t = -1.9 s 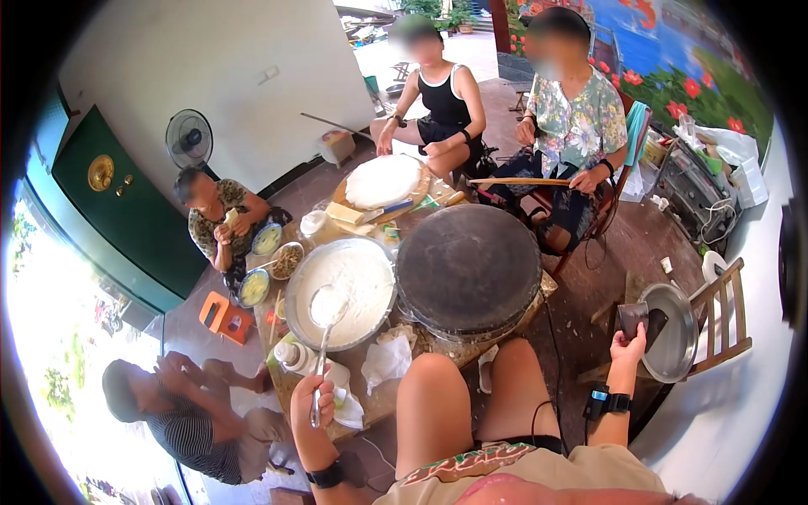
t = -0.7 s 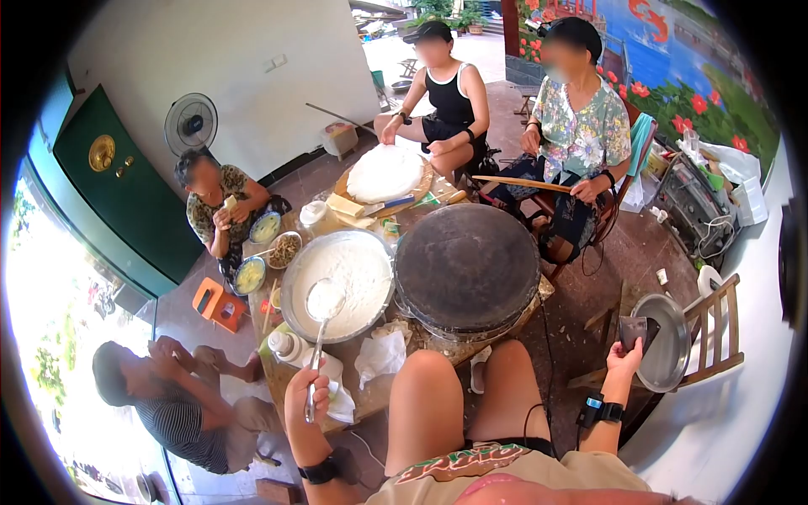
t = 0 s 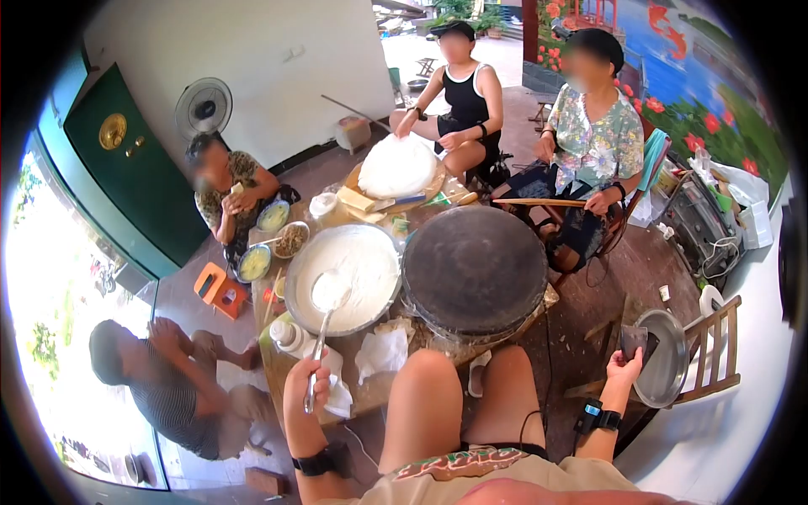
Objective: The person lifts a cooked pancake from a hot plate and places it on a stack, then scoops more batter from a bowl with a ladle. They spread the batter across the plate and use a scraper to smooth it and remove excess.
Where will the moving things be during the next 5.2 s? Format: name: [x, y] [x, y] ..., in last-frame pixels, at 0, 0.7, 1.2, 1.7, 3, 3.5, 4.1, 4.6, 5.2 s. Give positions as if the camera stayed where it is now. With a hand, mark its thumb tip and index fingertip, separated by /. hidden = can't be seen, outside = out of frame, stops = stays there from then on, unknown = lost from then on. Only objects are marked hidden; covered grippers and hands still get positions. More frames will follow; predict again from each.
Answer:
long-handled metal ladle: [327, 316] [357, 268] [509, 244] [520, 284] [523, 265] [523, 253] [518, 234] [512, 220] [492, 208]
dark brown batter scraper: [634, 341] [628, 335] [573, 298] [533, 321] [529, 304] [528, 286] [533, 270] [525, 247] [517, 238]
left hand: [314, 359]/[325, 352] [321, 316]/[333, 309] [446, 279]/[468, 274] [471, 325]/[482, 317] [480, 308]/[487, 304] [484, 292]/[491, 289] [487, 272]/[491, 270] [487, 260]/[489, 258] [475, 251]/[476, 249]
right hand: [642, 346]/[634, 345] [641, 336]/[638, 330] [582, 299]/[584, 291] [540, 322]/[545, 324] [531, 306]/[543, 310] [531, 286]/[542, 293] [538, 270]/[562, 271] [525, 246]/[551, 249] [520, 235]/[546, 235]

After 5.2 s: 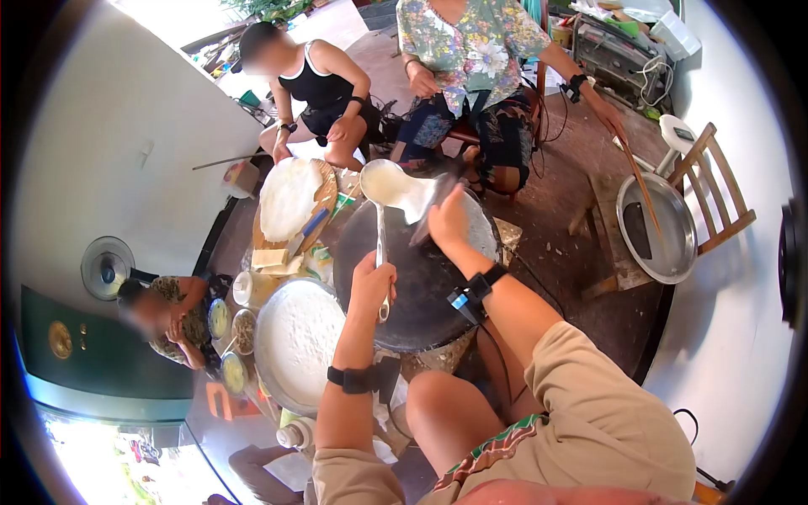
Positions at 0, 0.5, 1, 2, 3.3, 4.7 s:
long-handled metal ladle: [380, 207] [365, 213] [349, 228] [330, 258] [369, 351] [310, 380]
dark brown batter scraper: [436, 207] [430, 200] [420, 202] [388, 216] [348, 230] [332, 260]
left hand: [392, 268]/[392, 266] [380, 273]/[383, 268] [369, 288]/[370, 280] [346, 328]/[336, 312] [352, 458]/[350, 429] [338, 426]/[334, 413]
right hand: [436, 203]/[465, 182] [431, 197]/[458, 180] [423, 192]/[442, 172] [389, 205]/[390, 191] [362, 224]/[351, 217] [348, 252]/[342, 252]

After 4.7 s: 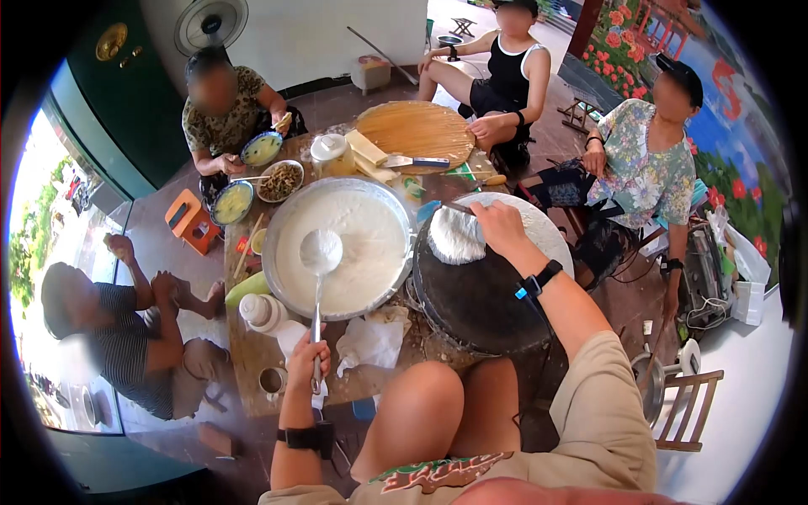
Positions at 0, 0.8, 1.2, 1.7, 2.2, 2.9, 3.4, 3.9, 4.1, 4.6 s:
dark brown batter scraper: [465, 210] [461, 283] [445, 256] [445, 269] [447, 286] [517, 304] [520, 315] [537, 307] [524, 314] [530, 317]
left hand: [322, 343]/[324, 326] [419, 442]/[440, 421] [433, 421]/[467, 421] [431, 424]/[464, 424] [432, 430]/[463, 428] [428, 428]/[461, 427] [433, 428]/[466, 425] [438, 424]/[470, 420] [444, 420]/[473, 416] [443, 418]/[471, 414]
right hand: [483, 218]/[478, 213] [489, 284]/[480, 281] [472, 250]/[463, 249] [482, 266]/[471, 264] [475, 274]/[467, 272] [532, 295]/[524, 291] [530, 301]/[529, 300] [547, 295]/[546, 295] [534, 300]/[533, 299] [539, 302]/[535, 301]

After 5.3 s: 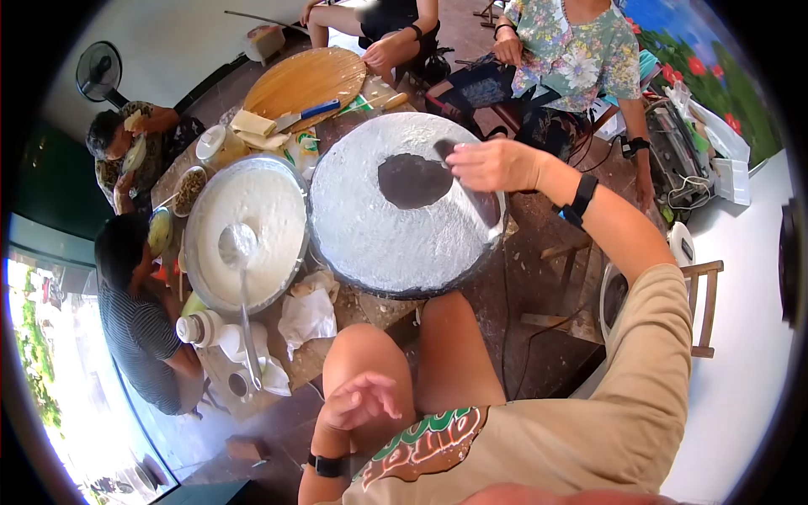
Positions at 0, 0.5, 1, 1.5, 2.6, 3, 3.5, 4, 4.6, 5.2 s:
dark brown batter scraper: [473, 187] [502, 182] [451, 214] [461, 186] [346, 173] [401, 198] [439, 191] [410, 180] [327, 164] [431, 176]
left hand: [351, 396]/[389, 383] [349, 408]/[389, 395] [329, 413]/[370, 408] [314, 409]/[356, 407] [317, 407]/[364, 401] [322, 404]/[367, 397] [330, 403]/[374, 394] [326, 413]/[371, 404] [318, 413]/[363, 408] [325, 419]/[366, 411]
right hand: [476, 178]/[473, 177] [518, 201]/[523, 194] [454, 175]/[467, 172] [445, 154]/[459, 142] [375, 163]/[363, 157] [417, 179]/[406, 179] [461, 180]/[449, 180] [416, 199]/[422, 191] [350, 162]/[340, 159] [446, 191]/[452, 179]

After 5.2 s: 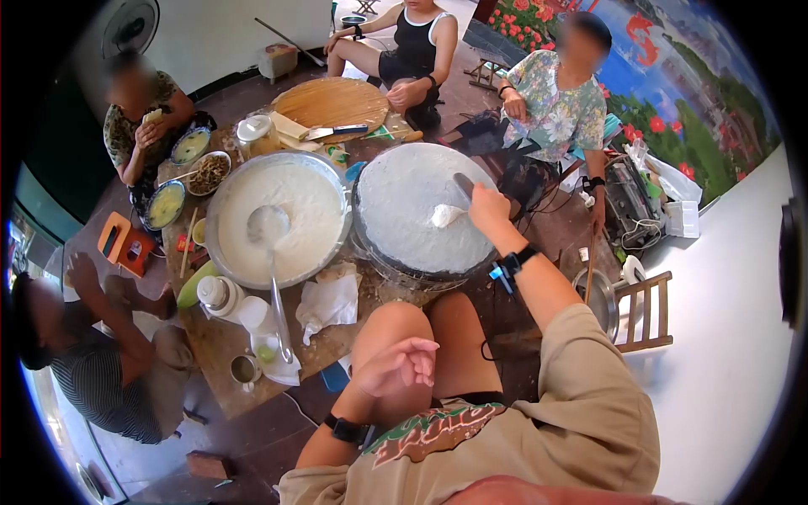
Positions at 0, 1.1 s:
dark brown batter scraper: [465, 187] [499, 176]
right hand: [475, 199]/[479, 191] [495, 182]/[500, 177]

